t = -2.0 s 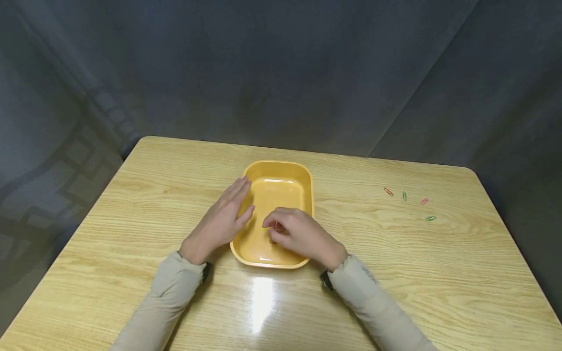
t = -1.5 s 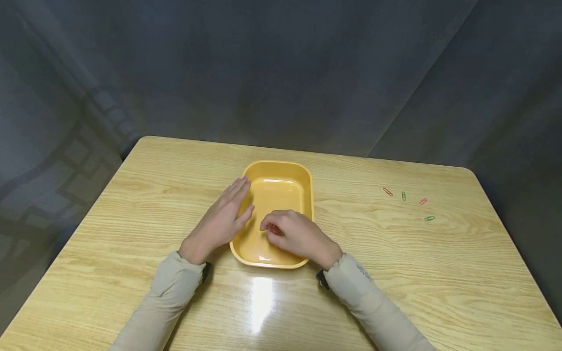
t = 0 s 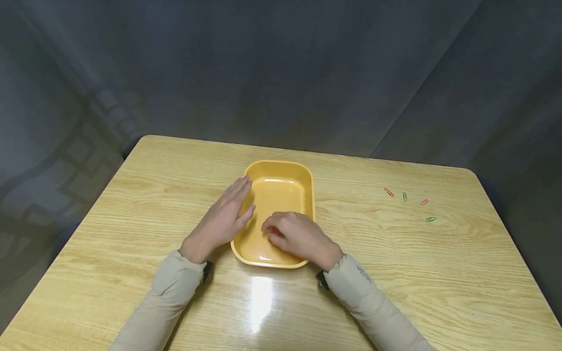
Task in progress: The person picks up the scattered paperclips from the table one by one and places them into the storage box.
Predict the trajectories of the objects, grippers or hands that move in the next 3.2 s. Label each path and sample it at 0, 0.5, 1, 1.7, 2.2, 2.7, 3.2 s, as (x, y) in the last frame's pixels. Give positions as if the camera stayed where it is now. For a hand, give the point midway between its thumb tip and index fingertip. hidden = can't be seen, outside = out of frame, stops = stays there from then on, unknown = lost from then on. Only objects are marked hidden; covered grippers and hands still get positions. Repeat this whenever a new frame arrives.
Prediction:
right hand: (267, 234) (269, 227) (284, 221) (315, 216) (333, 217) (338, 215) (350, 211)

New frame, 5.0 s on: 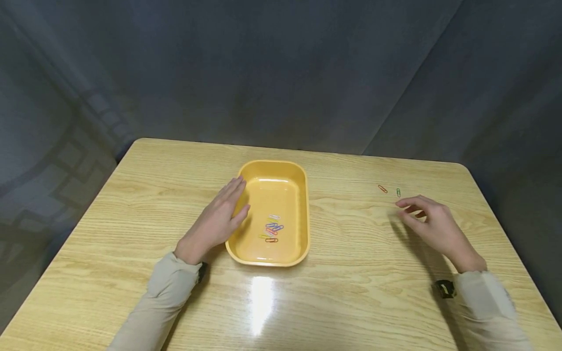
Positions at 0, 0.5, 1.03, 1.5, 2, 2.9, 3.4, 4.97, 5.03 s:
right hand: (403, 211) (415, 212) (425, 217) (428, 218) (429, 219) (433, 223) stops

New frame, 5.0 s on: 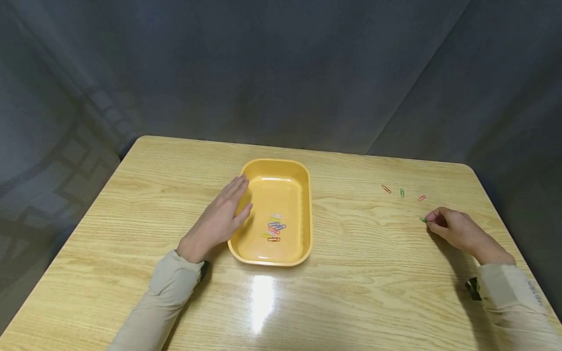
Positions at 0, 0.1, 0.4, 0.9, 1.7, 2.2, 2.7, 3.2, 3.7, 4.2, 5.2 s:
green paperclip: (424, 220) (424, 220) (423, 219) (415, 214) (391, 207) (377, 207) (359, 205) (341, 205) (320, 203) (300, 203) (275, 199)
right hand: (436, 225) (435, 225) (433, 224) (424, 219) (400, 211) (384, 210) (366, 210) (347, 208) (325, 206) (307, 206) (280, 202)

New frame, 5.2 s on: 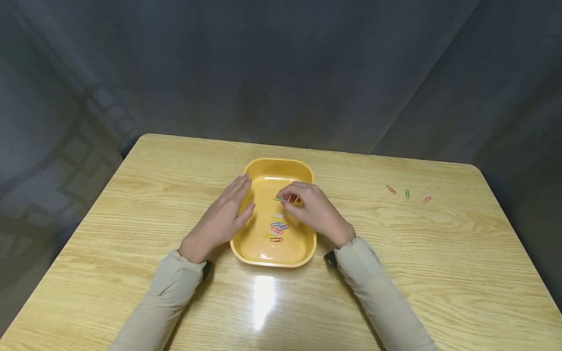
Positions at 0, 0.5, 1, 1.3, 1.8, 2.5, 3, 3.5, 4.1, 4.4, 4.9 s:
green paperclip: (278, 199) (277, 204) (277, 206) (279, 208) (283, 212) (289, 217) stops
right hand: (283, 202) (282, 205) (284, 207) (283, 207) (281, 205) (305, 193) (325, 194) (342, 196) (360, 197) (368, 195) (381, 192)

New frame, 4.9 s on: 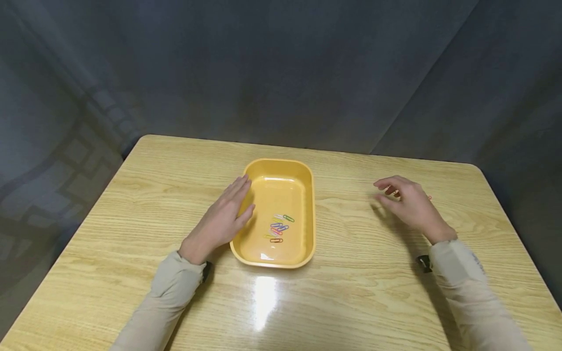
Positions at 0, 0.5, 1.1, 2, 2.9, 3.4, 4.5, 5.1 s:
red paperclip: (391, 189) (391, 189) (391, 189) (391, 189) (383, 189) (376, 190) (340, 196) (321, 197)
right hand: (381, 192) (391, 191) (394, 192) (397, 192) (389, 192) (382, 193) (346, 198) (326, 198)

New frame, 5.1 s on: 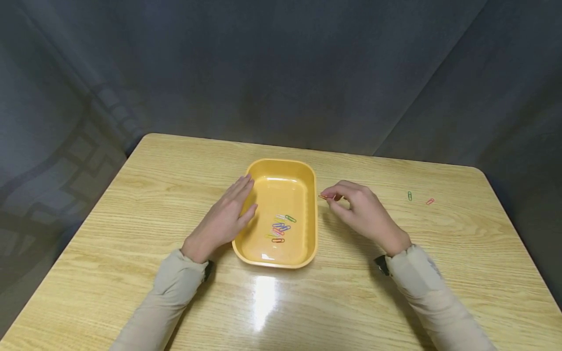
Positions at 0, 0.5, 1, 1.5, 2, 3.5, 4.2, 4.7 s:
red paperclip: (324, 198) (305, 198) (292, 200) (283, 203) (279, 205) (279, 211) stops
right hand: (329, 199) (310, 199) (296, 202) (287, 205) (282, 207) (280, 210) (284, 203) (296, 196)

